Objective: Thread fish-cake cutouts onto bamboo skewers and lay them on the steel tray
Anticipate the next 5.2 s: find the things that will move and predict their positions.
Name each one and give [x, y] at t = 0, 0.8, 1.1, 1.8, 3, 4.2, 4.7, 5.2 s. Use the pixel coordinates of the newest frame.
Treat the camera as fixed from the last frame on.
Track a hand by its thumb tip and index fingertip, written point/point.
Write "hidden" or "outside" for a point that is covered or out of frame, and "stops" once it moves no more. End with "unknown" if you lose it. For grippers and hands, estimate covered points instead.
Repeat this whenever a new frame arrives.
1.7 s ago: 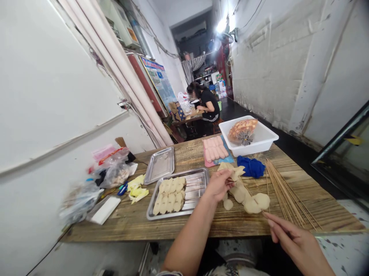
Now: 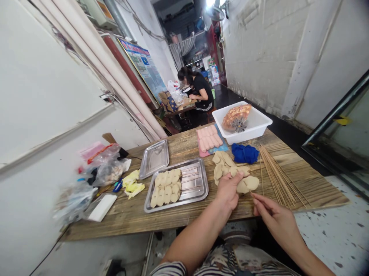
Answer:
bamboo skewers with fish-cake slices: [248, 185] [245, 183] [263, 173] [272, 178] [246, 200] [245, 198] stops
beige fish-cake slice: [243, 172] [240, 172] [259, 162] [268, 166] [237, 189] [238, 187] stops
beige fish-cake slice: hidden hidden hidden hidden [218, 164] [223, 164] [224, 164] [227, 166]
left hand: [245, 171]/[245, 172] [242, 167]/[242, 167] [230, 160]/[230, 158] [228, 182]/[231, 176] [215, 163]/[213, 162] [221, 161]/[217, 163] [220, 160]/[217, 163] [224, 161]/[221, 164]
right hand: [256, 202]/[249, 195] [253, 199]/[248, 194] [270, 191]/[265, 184] [280, 195]/[275, 189] [259, 220]/[251, 211] [260, 219]/[250, 206] [261, 222]/[252, 208] [259, 219]/[252, 207]

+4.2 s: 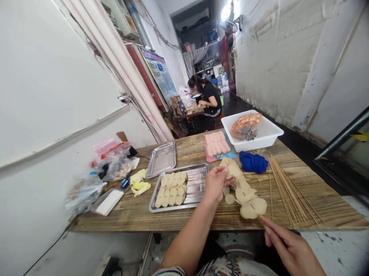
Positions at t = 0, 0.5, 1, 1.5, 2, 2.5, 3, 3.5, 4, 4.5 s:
bamboo skewers with fish-cake slices: [253, 208] [255, 208] [254, 207] [255, 207] [255, 202] [254, 201] [255, 197] stops
beige fish-cake slice: [246, 195] [247, 196] [247, 195] [248, 194] [248, 190] [247, 190] [249, 186] stops
beige fish-cake slice: [232, 171] [233, 171] [236, 173] [236, 171] [238, 169] [239, 171] [245, 174] [242, 176] [244, 176] [245, 176]
left hand: [230, 168]/[226, 169] [229, 166]/[225, 169] [233, 168]/[229, 170] [234, 167]/[230, 168] [231, 165]/[233, 166] [236, 167]/[238, 168] [241, 172]/[244, 170] [246, 176]/[245, 175] [244, 177]/[244, 176] [241, 174]/[245, 175]
right hand: [268, 232]/[257, 217] [269, 236]/[260, 219] [268, 232]/[260, 218] [271, 232]/[261, 217] [269, 227]/[261, 212] [266, 225]/[259, 213] [268, 222]/[262, 209] [265, 224]/[258, 210] [265, 222]/[259, 210] [268, 223]/[261, 211]

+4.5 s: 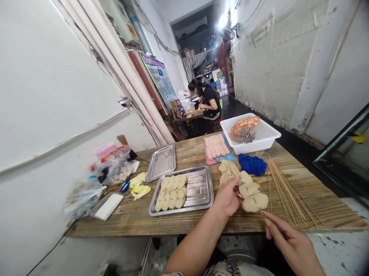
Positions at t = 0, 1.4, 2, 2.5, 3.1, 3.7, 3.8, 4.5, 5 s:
bamboo skewers with fish-cake slices: [254, 200] [268, 189] [284, 191] [282, 191] [283, 191] [284, 192] [284, 192] [265, 203] [254, 207]
beige fish-cake slice: [249, 190] [266, 182] [281, 184] [279, 185] [280, 184] [282, 186] [282, 186] [261, 197] [251, 202]
beige fish-cake slice: [244, 178] [259, 171] [274, 173] [272, 173] [273, 173] [274, 175] [274, 175] [254, 186] [244, 191]
beige fish-cake slice: hidden hidden hidden hidden hidden [249, 196] [249, 197] [237, 176] [233, 172]
left hand: [240, 176]/[244, 177] [239, 170]/[241, 169] [245, 193]/[247, 183] [247, 195]/[247, 182] [245, 195]/[248, 189] [250, 197]/[257, 193] [250, 199]/[256, 196] [237, 174]/[234, 175] [231, 172]/[229, 170]
right hand: [267, 224]/[261, 213] [283, 217]/[277, 206] [299, 220]/[292, 211] [298, 219]/[291, 211] [298, 219]/[291, 211] [299, 220]/[292, 211] [298, 220]/[292, 212] [284, 235]/[275, 223] [275, 239]/[265, 226]

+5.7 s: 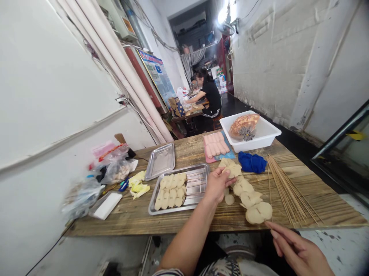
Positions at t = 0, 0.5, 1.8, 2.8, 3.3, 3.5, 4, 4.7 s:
bamboo skewers with fish-cake slices: [254, 203] [254, 202] [255, 198] [251, 197] [250, 198] [250, 198] [251, 199] [251, 195]
left hand: [232, 170]/[230, 168] [233, 170]/[232, 170] [237, 170]/[234, 170] [238, 170]/[234, 169] [241, 174]/[233, 170] [240, 174]/[234, 170] [237, 173]/[239, 173] [234, 169]/[238, 168]
right hand: [274, 235]/[264, 224] [275, 236]/[265, 222] [277, 231]/[267, 218] [270, 227]/[263, 215] [272, 230]/[264, 216] [270, 232]/[262, 217] [272, 235]/[264, 219] [272, 231]/[264, 216]

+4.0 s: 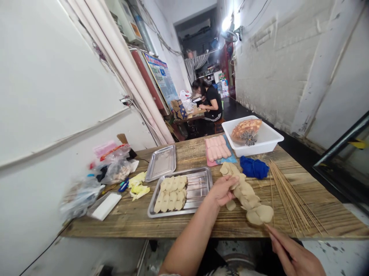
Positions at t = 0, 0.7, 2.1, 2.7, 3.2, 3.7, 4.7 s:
bamboo skewers with fish-cake slices: [253, 205] [254, 201] [251, 198] [252, 195] [251, 196] [251, 195] [252, 192]
beige fish-cake slice: [250, 202] [251, 198] [250, 195] [250, 192] [250, 192] [250, 191] [251, 187]
beige fish-cake slice: [244, 190] [245, 188] [244, 185] [245, 183] stops
beige fish-cake slice: [238, 179] [239, 177] [239, 175] [240, 173] stops
left hand: [240, 178]/[241, 177] [237, 173]/[240, 172] [236, 171]/[237, 169] [235, 170]/[235, 167] [236, 172]/[236, 168] [238, 174]/[243, 174] [254, 193]/[254, 190]
right hand: [275, 244]/[267, 226] [275, 240]/[267, 223] [272, 234]/[264, 219] [270, 232]/[264, 216] [268, 231]/[262, 216] [268, 229]/[262, 216] [264, 220]/[258, 213]

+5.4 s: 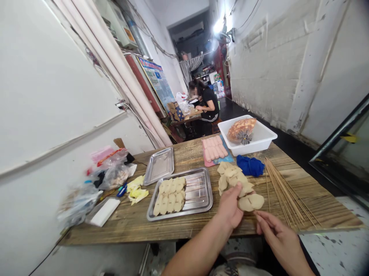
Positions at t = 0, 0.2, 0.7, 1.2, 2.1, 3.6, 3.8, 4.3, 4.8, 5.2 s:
bamboo skewers with fish-cake slices: [246, 192] [245, 193] [244, 195] [244, 195] [241, 197] stops
beige fish-cake slice: [245, 189] [245, 189] [243, 192] [243, 192] [239, 194] stops
beige fish-cake slice: [233, 172] [232, 173] [230, 175] [231, 176] [232, 176] [230, 178] [228, 177] [229, 178] [226, 173] [229, 171]
left hand: [241, 182]/[247, 185] [242, 183]/[247, 186] [236, 179]/[239, 180] [237, 179]/[240, 180] [228, 174]/[230, 174] [224, 176]/[226, 175] [221, 175]/[223, 174] [221, 175]/[223, 175] [210, 173]/[217, 173] [205, 176]/[209, 174]
right hand: [258, 219]/[254, 214] [257, 219]/[253, 214] [257, 221]/[252, 217] [256, 220]/[252, 216] [254, 224]/[250, 218] [253, 224]/[247, 217] [253, 225]/[247, 217] [253, 225]/[248, 217] [254, 222]/[248, 215] [256, 212]/[253, 223]

